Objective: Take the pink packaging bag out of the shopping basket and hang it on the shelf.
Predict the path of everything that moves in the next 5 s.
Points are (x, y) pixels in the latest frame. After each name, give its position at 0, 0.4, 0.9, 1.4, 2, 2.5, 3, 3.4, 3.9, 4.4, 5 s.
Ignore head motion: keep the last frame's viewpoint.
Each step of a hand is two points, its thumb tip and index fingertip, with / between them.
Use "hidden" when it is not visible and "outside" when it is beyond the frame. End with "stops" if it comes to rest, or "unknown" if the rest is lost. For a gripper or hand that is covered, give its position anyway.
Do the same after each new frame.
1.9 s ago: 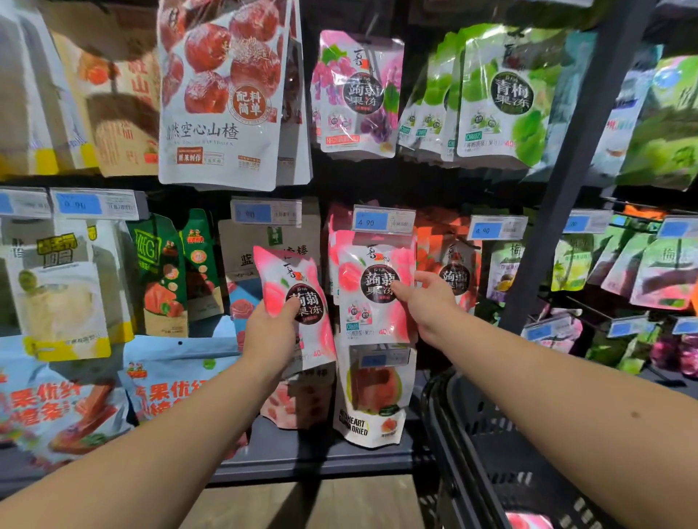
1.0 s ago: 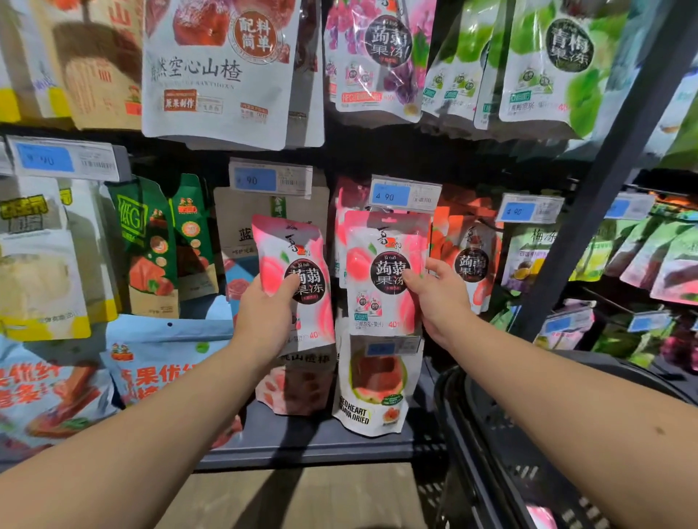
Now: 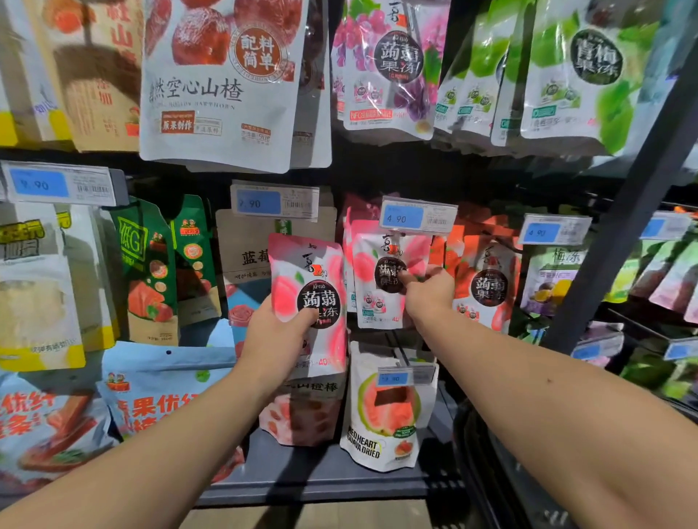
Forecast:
pink peach jelly pouch: (388, 275) (379, 261) (380, 266) (397, 254) hidden hidden hidden hidden hidden hidden hidden
pink peach jelly pouch: (310, 305) (313, 300) (313, 304) (364, 314) (399, 303) (397, 292) (392, 294) (394, 295) (387, 284) (382, 270) (383, 269)
left hand: (310, 307)/(308, 303) (311, 302)/(309, 296) (316, 302)/(311, 297) (373, 323)/(366, 321) (383, 325)/(369, 270) (378, 310)/(374, 259) (366, 311)/(364, 263) (388, 322)/(366, 266) (376, 310)/(363, 259) (364, 297)/(361, 246) (373, 304)/(366, 273)
right hand: (403, 274)/(410, 275) (402, 268)/(408, 270) (407, 269)/(410, 267) (396, 307)/(392, 327) (428, 290)/(443, 292) (421, 280)/(434, 282) (411, 282)/(427, 284) (405, 307)/(426, 294) (413, 305)/(413, 285) (410, 273)/(397, 274) (422, 301)/(428, 285)

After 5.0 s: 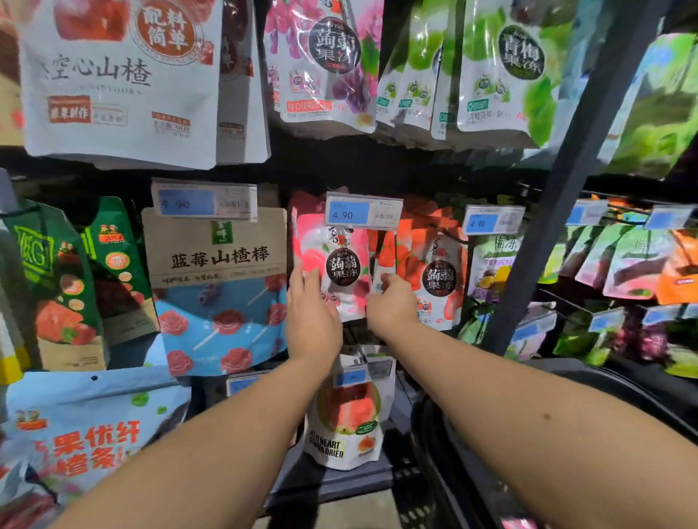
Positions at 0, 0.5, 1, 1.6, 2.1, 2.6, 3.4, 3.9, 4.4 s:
pink peach jelly pouch: hidden hidden hidden outside outside outside (589, 521) (580, 459) (569, 438)
left hand: (326, 304)/(317, 272) (481, 467)/(491, 469) outside outside outside outside/(488, 528) outside (563, 455)/(565, 457) (575, 453)/(567, 456)
right hand: (375, 297)/(381, 280) (539, 480)/(522, 452) outside outside outside outside outside/(588, 528) outside outside

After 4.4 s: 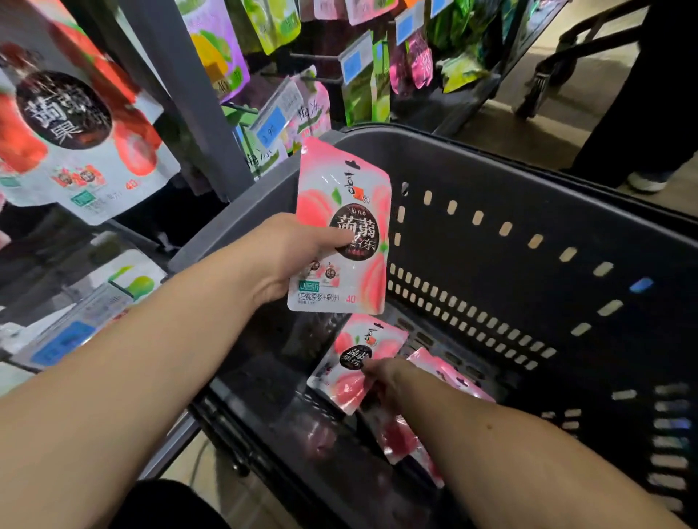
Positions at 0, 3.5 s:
pink peach jelly pouch: (344, 231) (329, 247)
pink peach jelly pouch: (357, 362) (347, 252)
pink peach jelly pouch: (401, 420) (431, 358)
left hand: (352, 243)/(351, 247) (358, 251)/(326, 267)
right hand: (360, 369)/(363, 375) (444, 363)/(446, 366)

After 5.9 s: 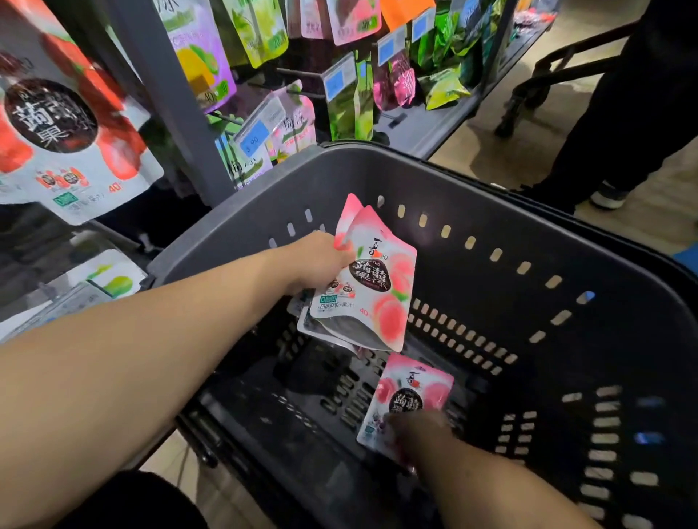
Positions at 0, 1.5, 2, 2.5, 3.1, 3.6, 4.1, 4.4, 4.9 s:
pink peach jelly pouch: (340, 273) hidden hidden outside outside outside outside outside outside
pink peach jelly pouch: (349, 289) hidden outside outside outside outside outside outside outside
pink peach jelly pouch: (369, 280) hidden outside outside outside outside outside outside outside
pink peach jelly pouch: (405, 407) hidden hidden outside outside outside outside outside outside

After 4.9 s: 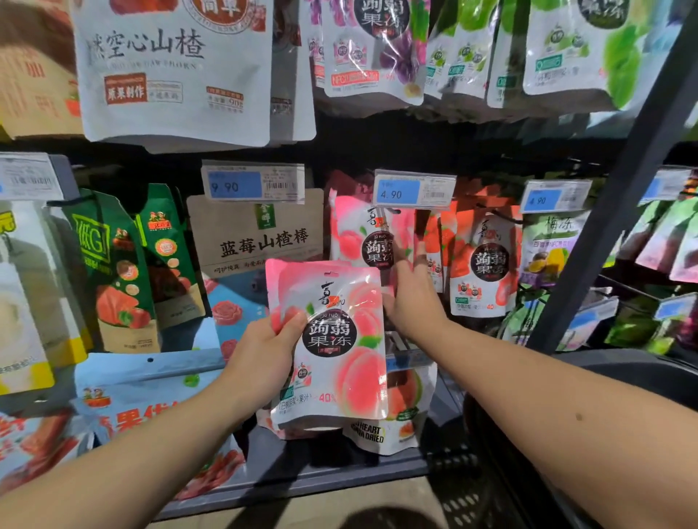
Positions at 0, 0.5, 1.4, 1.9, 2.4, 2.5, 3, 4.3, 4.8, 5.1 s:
pink peach jelly pouch: (310, 340) (322, 347) (293, 362) (292, 366) (291, 367) (290, 365) (290, 366) (289, 364) (297, 353) (308, 346)
pink peach jelly pouch: (329, 340) (346, 337) (358, 349) (400, 304) (402, 277) (400, 275) (400, 274) (386, 265) (372, 250) (371, 247)
pink peach jelly pouch: (374, 245) (387, 234) (387, 234) (387, 234) (387, 234) (387, 234) (387, 234) hidden hidden hidden
left hand: (302, 308)/(308, 337) (310, 308)/(316, 332) (304, 319)/(304, 362) (281, 323)/(269, 378) (284, 326)/(277, 376) (285, 324)/(279, 375) (285, 323)/(281, 378) (283, 320)/(276, 374) (292, 313)/(287, 362) (303, 308)/(289, 359)
right hand: (387, 293)/(395, 268) (369, 335)/(364, 370) (388, 354)/(389, 346) (427, 306)/(425, 317) (426, 285)/(424, 293) (424, 284)/(422, 292) (427, 284)/(430, 293) (367, 293)/(407, 247) (355, 276)/(379, 274) (357, 275)/(377, 269)

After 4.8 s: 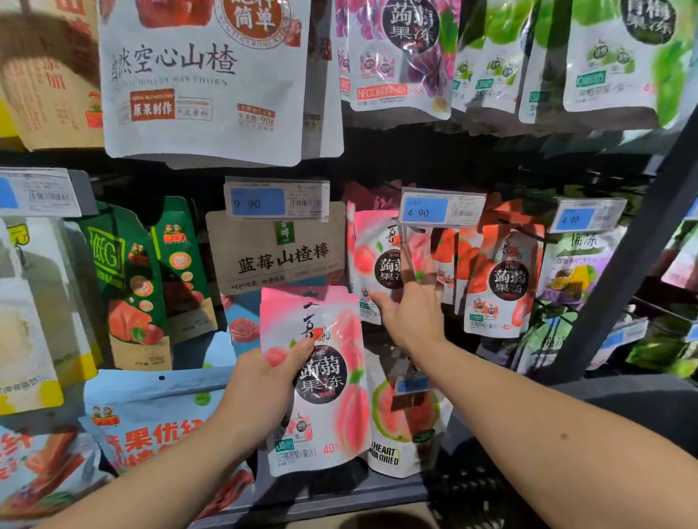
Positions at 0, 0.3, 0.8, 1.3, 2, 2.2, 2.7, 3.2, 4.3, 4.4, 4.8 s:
pink peach jelly pouch: hidden hidden hidden (334, 356) (307, 359) (310, 357) (318, 355) (314, 355) (337, 348) (347, 347) (405, 335)
pink peach jelly pouch: (316, 377) (331, 371) hidden (510, 407) (496, 350) (470, 332) (444, 303) (428, 290) (462, 254) stops
pink peach jelly pouch: (392, 267) (390, 263) (405, 240) (405, 240) (405, 240) (405, 240) hidden hidden hidden hidden hidden
left hand: (311, 334)/(306, 387) (323, 329)/(309, 386) (365, 316)/(351, 357) (352, 336)/(335, 371) (315, 333)/(300, 369) (319, 335)/(296, 372) (327, 334)/(304, 369) (325, 332)/(305, 367) (342, 329)/(326, 351) (351, 331)/(338, 350) (395, 315)/(381, 319)
right hand: (372, 292)/(396, 290) (374, 292)/(393, 285) (390, 338)/(403, 361) (428, 310)/(434, 318) (444, 278)/(450, 288) (438, 276)/(444, 284) (433, 271)/(442, 279) (418, 289)/(462, 257) (396, 327)/(415, 274) (405, 321)/(416, 289) (436, 317)/(439, 333)

